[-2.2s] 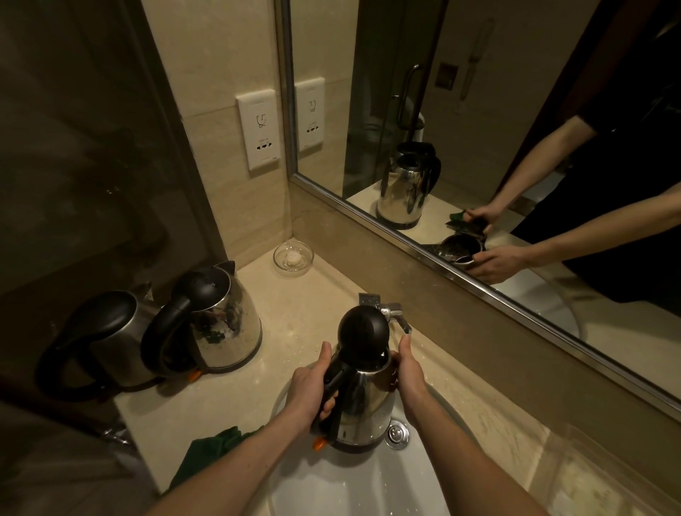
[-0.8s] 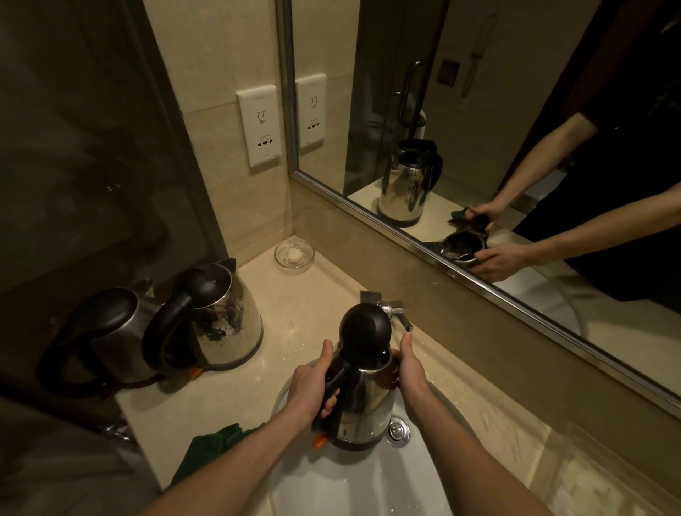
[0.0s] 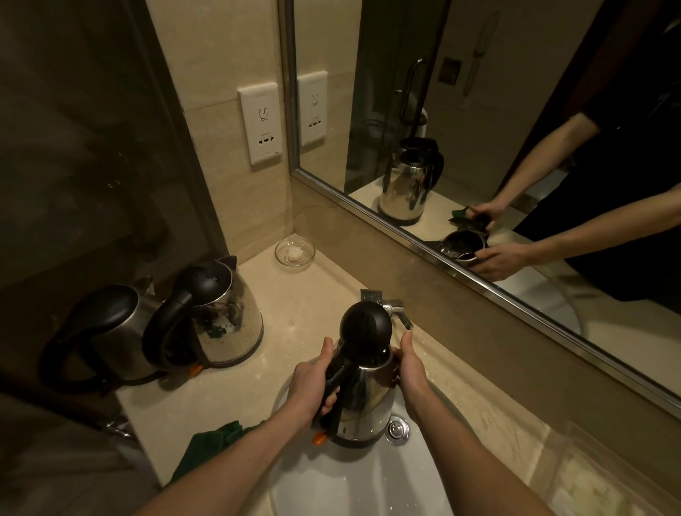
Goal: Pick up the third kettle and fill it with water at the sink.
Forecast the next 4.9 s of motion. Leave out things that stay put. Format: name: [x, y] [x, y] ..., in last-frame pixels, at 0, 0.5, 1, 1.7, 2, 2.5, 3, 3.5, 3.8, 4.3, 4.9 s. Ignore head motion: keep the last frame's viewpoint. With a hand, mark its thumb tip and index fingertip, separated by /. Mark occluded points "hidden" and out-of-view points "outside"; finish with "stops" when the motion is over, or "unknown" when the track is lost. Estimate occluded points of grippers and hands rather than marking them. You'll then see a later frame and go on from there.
right hand: [410, 332]/[376, 351] [409, 332]/[375, 352] [410, 333]/[376, 352] [410, 334]/[376, 356] [412, 333]/[378, 353] [410, 335]/[378, 357] [409, 336]/[380, 356] [422, 325]/[404, 334] [421, 319]/[402, 327] [420, 316]/[398, 327] [404, 320]/[392, 325]

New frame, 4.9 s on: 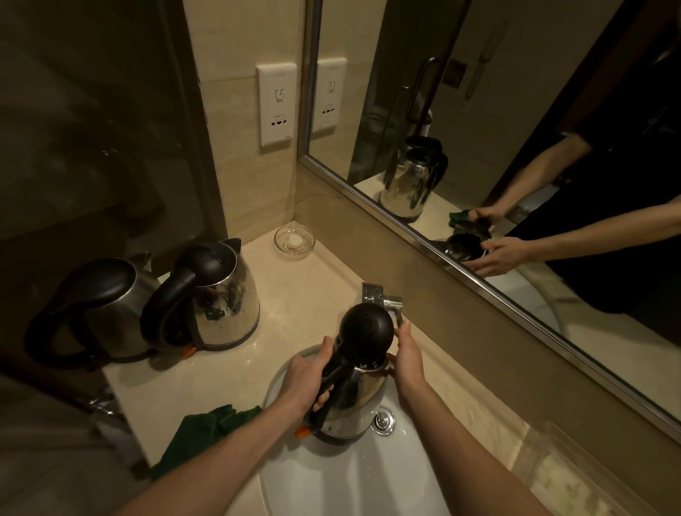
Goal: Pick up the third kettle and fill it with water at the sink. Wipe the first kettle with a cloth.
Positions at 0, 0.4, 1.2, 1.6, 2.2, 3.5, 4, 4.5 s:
steel electric kettle with black lid and handle: [354, 381] [352, 413] [301, 406] [295, 368] [311, 312] [318, 286] [309, 282] [308, 288]
left hand: [330, 338]/[336, 375] [323, 363]/[327, 414] [250, 362]/[257, 418] [238, 322]/[248, 359] [269, 273]/[269, 311] [282, 255]/[286, 303] [268, 286]/[275, 299] [182, 338]/[190, 372]
right hand: [408, 317]/[392, 321] [403, 346]/[376, 349] [333, 343]/[339, 344] [314, 313]/[328, 313] [348, 259]/[334, 270] [347, 243]/[334, 254] [273, 316]/[275, 315] [202, 409]/[221, 393]

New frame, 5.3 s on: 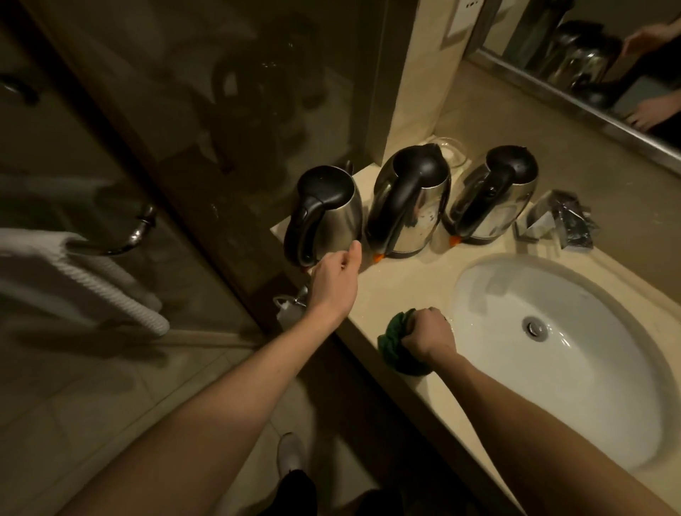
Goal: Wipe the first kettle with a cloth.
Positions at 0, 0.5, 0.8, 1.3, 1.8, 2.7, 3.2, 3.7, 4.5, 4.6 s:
steel electric kettle with black lid and handle: [325, 215] [327, 216] [327, 215] [328, 223] [332, 255] [368, 288] [391, 291] [395, 282] [397, 272] [396, 272]
green cloth: [402, 344] [405, 334] [409, 334] [401, 336] [391, 306] [400, 309] [416, 315] [413, 312] [418, 304] [417, 300]
left hand: [354, 239]/[362, 264] [292, 207]/[287, 219] [304, 200]/[313, 230] [305, 203]/[314, 239] [313, 247]/[325, 291] [357, 287]/[364, 335] [387, 290]/[393, 339] [389, 283]/[391, 328] [384, 267]/[387, 314] [384, 266]/[385, 310]
right hand: [409, 343]/[410, 341] [412, 331]/[410, 323] [379, 336]/[401, 316] [393, 325]/[401, 319] [383, 295]/[395, 286] [408, 306]/[417, 289] [417, 321]/[436, 290] [405, 315]/[426, 285] [408, 306]/[436, 271] [407, 304]/[439, 265]

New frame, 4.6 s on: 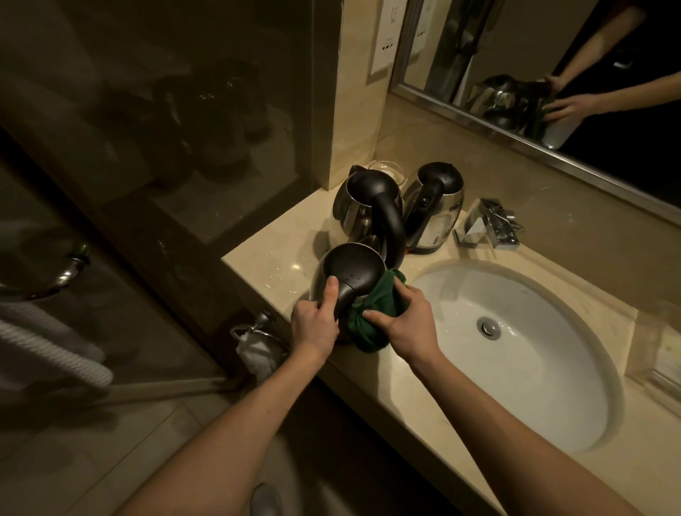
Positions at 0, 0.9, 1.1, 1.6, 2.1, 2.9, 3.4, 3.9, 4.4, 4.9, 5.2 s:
steel electric kettle with black lid and handle: [348, 285] [371, 320] [394, 325] [413, 313] [411, 313] [400, 314] [402, 314] [391, 320] [384, 323] [394, 309] [399, 313]
green cloth: [373, 312] [399, 351] [419, 361] [432, 344] [429, 350] [432, 341] [423, 361] [422, 287] [401, 290] [406, 326] [409, 354]
left hand: [332, 278]/[338, 322] [350, 310]/[345, 359] [373, 316]/[362, 359] [388, 288]/[374, 334] [377, 280]/[375, 326] [367, 273]/[358, 319] [366, 278]/[359, 320] [363, 275]/[356, 318] [363, 275]/[359, 316] [365, 277]/[354, 318] [368, 275]/[354, 318]
right hand: [359, 313]/[386, 273] [385, 356]/[410, 311] [400, 365]/[422, 324] [414, 344]/[442, 301] [419, 353]/[435, 318] [421, 342]/[439, 303] [414, 355]/[429, 322] [400, 297]/[444, 246] [389, 300]/[395, 266] [389, 346]/[415, 313] [417, 341]/[437, 318]

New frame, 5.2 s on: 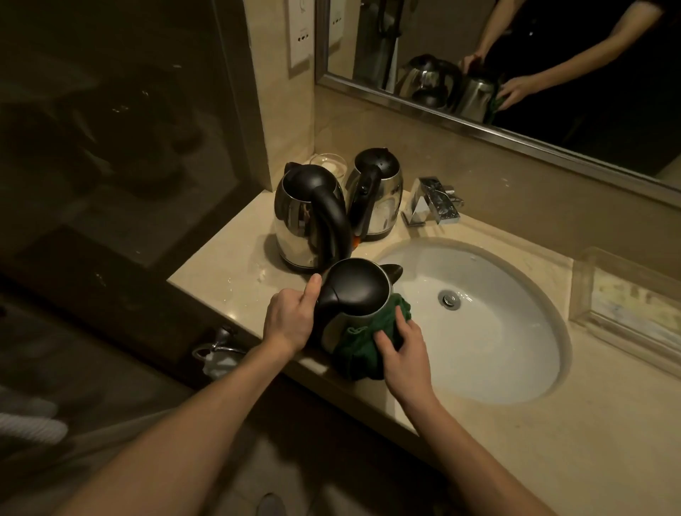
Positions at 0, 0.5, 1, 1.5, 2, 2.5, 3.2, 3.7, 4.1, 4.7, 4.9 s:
steel electric kettle with black lid and handle: [352, 304] [358, 306] [363, 306] [365, 321] [362, 320] [360, 322] [358, 326] [356, 326] [358, 325] [360, 320] [358, 319]
green cloth: [369, 342] [383, 345] [393, 337] [411, 337] [406, 316] [403, 318] [387, 301] [381, 298] [398, 318] [411, 335] [435, 343]
left hand: [316, 272]/[308, 317] [324, 274]/[317, 316] [319, 263]/[318, 299] [333, 262]/[319, 292] [331, 258]/[319, 290] [330, 259]/[319, 290] [341, 258]/[314, 289] [331, 260]/[316, 289] [330, 258]/[319, 287] [334, 256]/[319, 291] [324, 256]/[312, 295]
right hand: [375, 328]/[392, 301] [391, 334]/[393, 306] [389, 330]/[390, 296] [401, 337]/[388, 296] [399, 317]/[380, 291] [397, 318]/[371, 292] [384, 303]/[351, 280] [381, 299]/[347, 285] [395, 322]/[369, 301] [406, 331]/[398, 311] [433, 336]/[427, 315]

